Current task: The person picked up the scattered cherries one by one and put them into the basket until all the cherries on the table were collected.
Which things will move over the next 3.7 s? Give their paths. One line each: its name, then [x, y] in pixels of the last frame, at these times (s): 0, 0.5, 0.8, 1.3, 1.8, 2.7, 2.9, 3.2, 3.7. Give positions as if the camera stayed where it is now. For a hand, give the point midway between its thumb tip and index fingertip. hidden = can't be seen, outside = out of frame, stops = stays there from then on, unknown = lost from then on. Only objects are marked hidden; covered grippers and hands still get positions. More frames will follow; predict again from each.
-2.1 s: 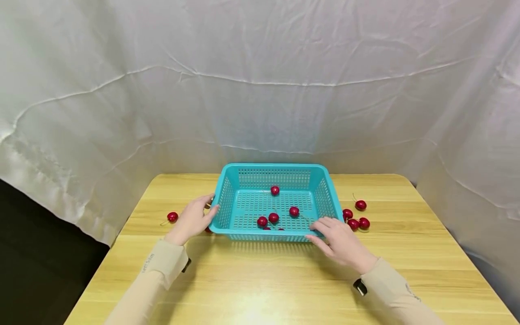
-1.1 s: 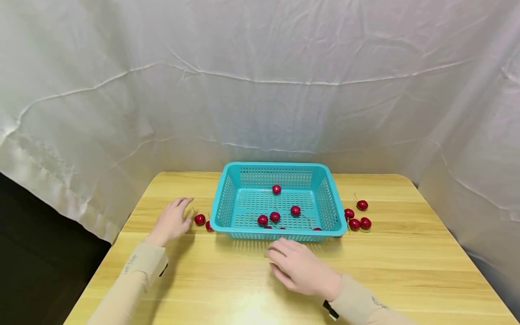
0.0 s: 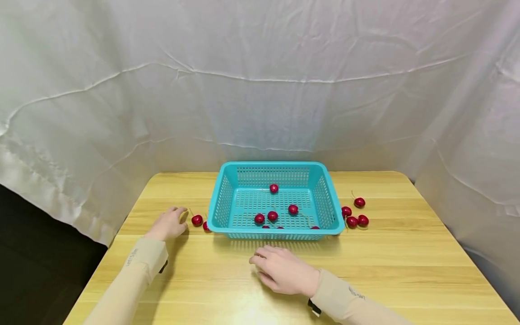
red cherry: hidden [178, 224] [179, 225] [181, 225] [185, 212] [226, 181] [237, 179] [254, 180] [272, 189]
left hand: [188, 216] [186, 225] [184, 230] [185, 231] [191, 217] [233, 182] [245, 181] [260, 183] [277, 191]
right hand: [256, 269] [256, 270] [256, 272] [266, 267] [285, 247] [303, 234] stops

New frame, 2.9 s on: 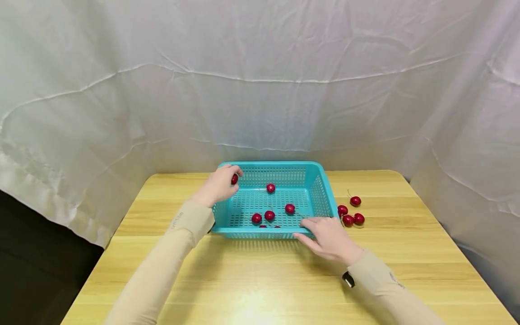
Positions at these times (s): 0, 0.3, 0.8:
red cherry: [234, 179] [250, 180] [268, 188]
left hand: [242, 181] [257, 183] [274, 190]

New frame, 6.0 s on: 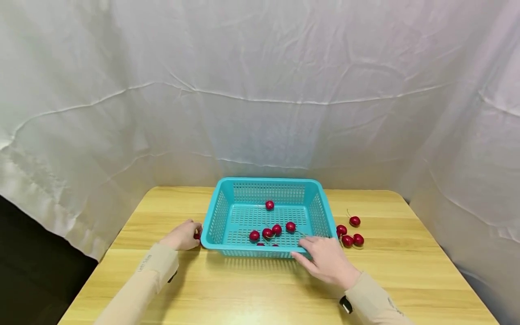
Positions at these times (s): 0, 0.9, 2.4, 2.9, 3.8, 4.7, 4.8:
red cherry: [197, 235] [192, 230] [233, 188] [247, 198] [249, 227] stops
left hand: [201, 240] [198, 235] [239, 190] [252, 201] [253, 205] [204, 199] [199, 201]

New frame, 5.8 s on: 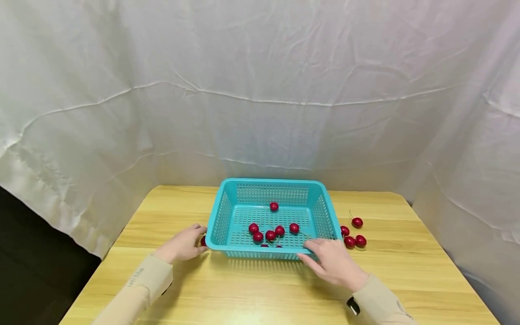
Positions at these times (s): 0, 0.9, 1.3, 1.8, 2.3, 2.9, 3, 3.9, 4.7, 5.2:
red cherry: [203, 241] [190, 245] [185, 246] [191, 240] [189, 237] [192, 216] [194, 212] [244, 202] [263, 211] [269, 212]
left hand: [212, 242] [196, 249] [194, 248] [198, 245] [197, 243] [198, 221] [201, 217] [251, 205] [267, 215] [271, 216]
right hand: [302, 254] [305, 254] [305, 253] [304, 252] [304, 253] [310, 250] [312, 250] [331, 245] [327, 253] [327, 254]

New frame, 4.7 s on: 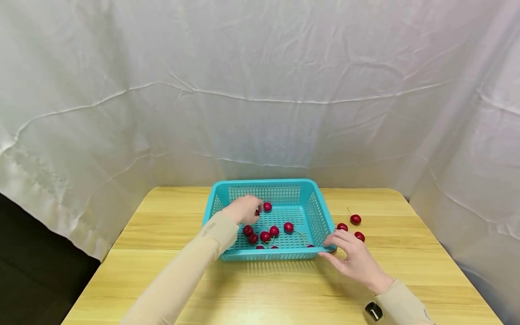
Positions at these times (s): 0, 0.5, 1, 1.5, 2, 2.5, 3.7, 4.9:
left hand: [262, 216] [265, 217] [261, 221] [224, 213] [209, 214] [211, 222] [210, 216] [210, 215]
right hand: [323, 251] [323, 252] [321, 250] [323, 248] [323, 249] [332, 235] [365, 218] [368, 235]

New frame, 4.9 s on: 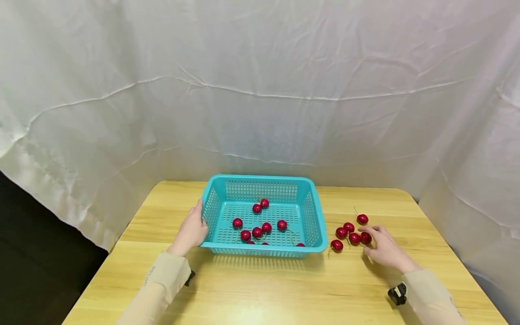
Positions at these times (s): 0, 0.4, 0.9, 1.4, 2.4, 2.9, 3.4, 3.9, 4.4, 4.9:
red cherry: [366, 237] [365, 238] [364, 240] [365, 242] [370, 240] [366, 233] [353, 221] [339, 217] [320, 216] [309, 224]
right hand: [362, 239] [361, 240] [359, 241] [361, 246] [364, 246] [359, 237] [346, 224] [330, 220] [313, 219] [303, 226]

